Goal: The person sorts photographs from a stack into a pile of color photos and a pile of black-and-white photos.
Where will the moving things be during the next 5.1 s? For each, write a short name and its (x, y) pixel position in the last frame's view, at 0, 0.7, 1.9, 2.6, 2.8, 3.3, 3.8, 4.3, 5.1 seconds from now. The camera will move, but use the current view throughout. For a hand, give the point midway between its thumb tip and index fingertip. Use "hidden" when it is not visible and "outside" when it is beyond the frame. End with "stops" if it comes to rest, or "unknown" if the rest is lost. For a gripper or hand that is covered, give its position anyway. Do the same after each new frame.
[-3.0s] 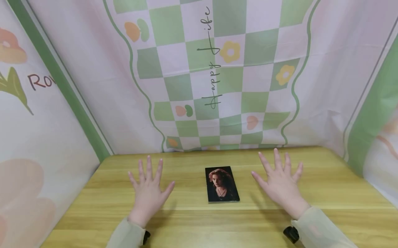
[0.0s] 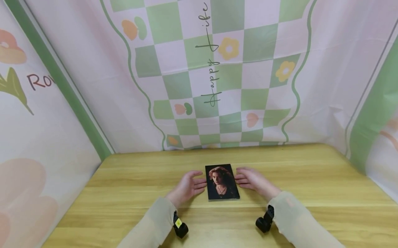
color portrait photo of a red-haired woman: (222, 181) (222, 181) (221, 180) (240, 180) (248, 178) (265, 180) (270, 183) (270, 184) (269, 186)
left hand: (209, 173) (209, 172) (214, 179) (232, 179) (239, 178) (257, 180) (262, 184) stops
right hand: (246, 170) (244, 170) (242, 174) (261, 174) (268, 173) (285, 175) (290, 176) stops

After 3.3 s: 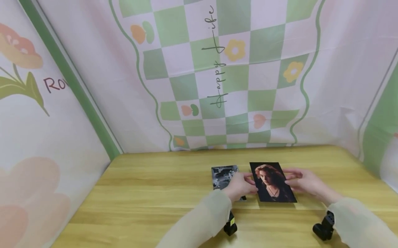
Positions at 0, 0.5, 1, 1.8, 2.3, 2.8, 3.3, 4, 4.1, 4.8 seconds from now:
left hand: (264, 182) (269, 186) (268, 187) (268, 186) (266, 177) (258, 173) (247, 170) (231, 170) (229, 171) (223, 178)
right hand: (293, 177) (298, 179) (297, 180) (299, 181) (297, 174) (282, 169) (269, 167) (253, 171) (252, 172) (250, 179)

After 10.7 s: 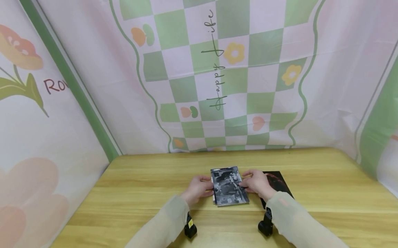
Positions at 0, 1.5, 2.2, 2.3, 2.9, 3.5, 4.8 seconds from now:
black-and-white scene photo: (229, 186) (225, 184) (219, 185) (216, 185) (197, 183) (184, 188) (182, 189)
left hand: (221, 183) (219, 182) (212, 181) (210, 181) (191, 180) (179, 184) (176, 187)
right hand: (250, 180) (245, 177) (239, 181) (236, 181) (218, 179) (205, 184) (204, 183)

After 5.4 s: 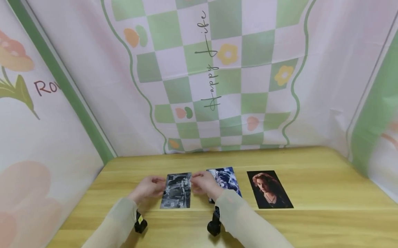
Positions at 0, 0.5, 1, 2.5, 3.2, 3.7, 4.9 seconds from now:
left hand: (174, 184) (184, 181) (199, 179) (215, 183) stops
right hand: (200, 179) (208, 169) (228, 166) (247, 177) stops

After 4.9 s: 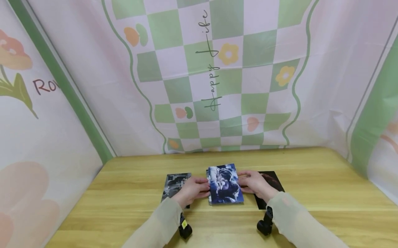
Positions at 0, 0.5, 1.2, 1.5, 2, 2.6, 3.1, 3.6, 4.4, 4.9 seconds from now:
blue-toned color photo: (225, 183) (225, 184) (226, 183) (227, 181) (235, 181) (251, 183) (262, 185) (267, 188) (269, 190) (269, 190)
left hand: (217, 183) (218, 182) (219, 182) (220, 181) (227, 180) (244, 181) (254, 183) (257, 185) stops
right hand: (246, 177) (246, 178) (246, 177) (248, 175) (255, 176) (273, 178) (284, 182) (288, 184) stops

